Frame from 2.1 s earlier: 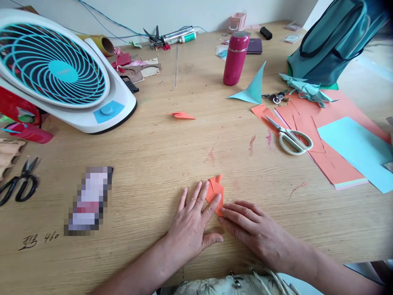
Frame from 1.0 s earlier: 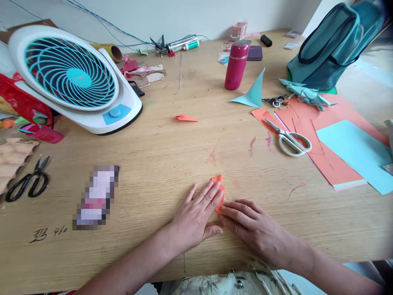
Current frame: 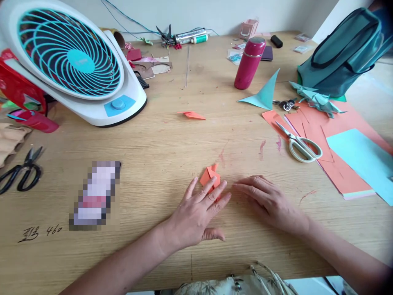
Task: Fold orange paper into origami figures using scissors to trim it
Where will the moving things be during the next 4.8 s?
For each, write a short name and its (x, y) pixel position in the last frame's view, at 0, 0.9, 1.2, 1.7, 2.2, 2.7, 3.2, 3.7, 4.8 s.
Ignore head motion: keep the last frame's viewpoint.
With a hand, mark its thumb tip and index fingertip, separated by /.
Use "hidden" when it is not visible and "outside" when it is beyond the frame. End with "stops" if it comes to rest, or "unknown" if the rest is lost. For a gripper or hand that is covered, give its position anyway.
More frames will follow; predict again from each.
orange origami piece: (211, 179) (213, 183) (212, 182) (211, 183) (213, 181) (213, 182) (216, 185) (213, 181) (217, 191)
orange origami piece: (193, 116) (193, 116) (191, 115) (204, 120) (217, 137) (222, 142) (224, 146) (228, 148) (228, 148)
left hand: (229, 242)/(231, 195) (206, 197)/(213, 197) (206, 197)/(212, 198) (202, 194)/(212, 195) (202, 191)/(211, 193) (203, 192)/(210, 193) (210, 195)/(217, 177) (207, 184)/(212, 176) (225, 182)/(217, 184)
right hand: (247, 197)/(231, 187) (236, 173)/(223, 170) (195, 123)/(192, 113) (205, 121)/(205, 130) (223, 142)/(222, 139) (230, 145)/(228, 143) (233, 153)/(226, 151) (213, 181)/(223, 178) (222, 183)/(225, 183)

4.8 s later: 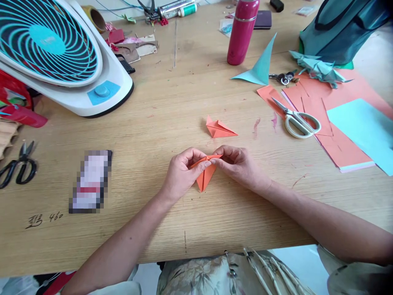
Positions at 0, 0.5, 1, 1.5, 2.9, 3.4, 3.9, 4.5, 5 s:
orange origami piece: (205, 171) (204, 171) (203, 165) (202, 160) (191, 165) (194, 161) (184, 157) (186, 162) (188, 161)
orange origami piece: (219, 129) (219, 129) (219, 129) (219, 129) (219, 129) (219, 129) (219, 129) (215, 130) (212, 136)
left hand: (213, 161)/(206, 164) (208, 159)/(203, 157) (204, 154)/(197, 149) (209, 162)/(207, 162) (187, 149)/(186, 163) (192, 152)/(189, 161) (183, 149)/(181, 150) (182, 154)/(187, 156) (190, 168)/(188, 155)
right hand: (208, 162)/(214, 163) (218, 147)/(223, 158) (195, 178)/(216, 184) (198, 178)/(215, 186) (198, 181)/(212, 189) (201, 178)/(209, 187) (216, 157)/(212, 160) (220, 138)/(215, 126) (222, 142)/(213, 133)

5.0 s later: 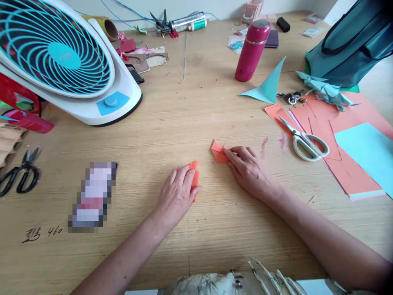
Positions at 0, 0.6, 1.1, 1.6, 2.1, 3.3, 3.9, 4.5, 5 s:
orange origami piece: (195, 177) (193, 179) (192, 178) (190, 177) (186, 178) (209, 199) (208, 202) (209, 201) (208, 198)
left hand: (196, 184)/(195, 171) (197, 196)/(196, 168) (200, 196)/(199, 174) (181, 174)/(186, 175) (169, 176)/(183, 167) (201, 198)/(206, 195) (200, 195)/(204, 199) (197, 196)/(192, 195) (196, 195)/(192, 196)
right hand: (230, 160)/(221, 150) (232, 165)/(224, 158) outside outside/(236, 279) (196, 179)/(188, 171) (220, 200)/(211, 195) (218, 195)/(212, 195) (218, 193)/(219, 198) (220, 190)/(217, 187)

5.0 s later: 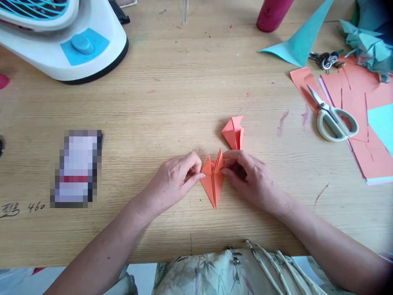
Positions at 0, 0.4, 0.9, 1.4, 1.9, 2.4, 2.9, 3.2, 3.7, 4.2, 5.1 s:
left hand: (198, 173)/(195, 175) (202, 172)/(204, 173) (197, 187)/(211, 177) (194, 189)/(211, 176) (201, 196)/(214, 179) (208, 205)/(215, 180) (206, 205)/(214, 180) (205, 204)/(214, 180) (212, 208)/(215, 175) (216, 212)/(215, 175) (215, 208)/(218, 174)
right hand: (227, 170)/(225, 166) (225, 169)/(223, 170) (227, 174)/(216, 170) (229, 181)/(215, 173) (227, 179)/(215, 172) (224, 168)/(214, 161) (222, 166)/(216, 152) (223, 164)/(218, 152) (222, 165)/(218, 153) (228, 164)/(222, 162) (235, 185)/(217, 172)

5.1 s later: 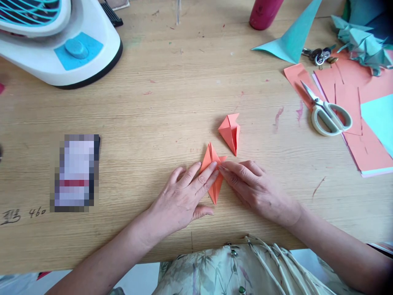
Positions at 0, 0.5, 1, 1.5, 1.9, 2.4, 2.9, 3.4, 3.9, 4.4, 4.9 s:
left hand: (214, 206)/(216, 173) (214, 223)/(224, 200) (213, 228)/(224, 198) (213, 228)/(224, 198) (213, 228)/(223, 197) (213, 226)/(223, 198) (215, 232)/(224, 198) (227, 225)/(233, 209) (212, 175)/(212, 182) (207, 167)/(209, 150) (202, 186)/(215, 176)
right hand: (232, 183)/(215, 171) (231, 184)/(219, 169) (230, 194)/(216, 185) (230, 195)/(212, 179) (230, 194)/(212, 176) (231, 193)/(213, 173) (227, 188)/(216, 163) (233, 199)/(221, 177) (232, 198)/(219, 187) (230, 197)/(218, 178) (230, 197)/(215, 178)

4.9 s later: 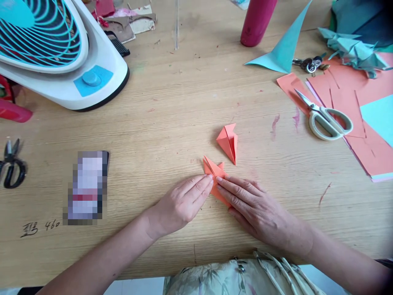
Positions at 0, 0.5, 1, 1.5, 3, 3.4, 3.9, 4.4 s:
left hand: (203, 196)/(216, 185) (207, 207)/(219, 184) (209, 218)/(217, 181) (215, 226)/(217, 177) (219, 189)/(215, 162) (212, 172)/(213, 150) (215, 169)/(221, 146) (216, 173)/(211, 146)

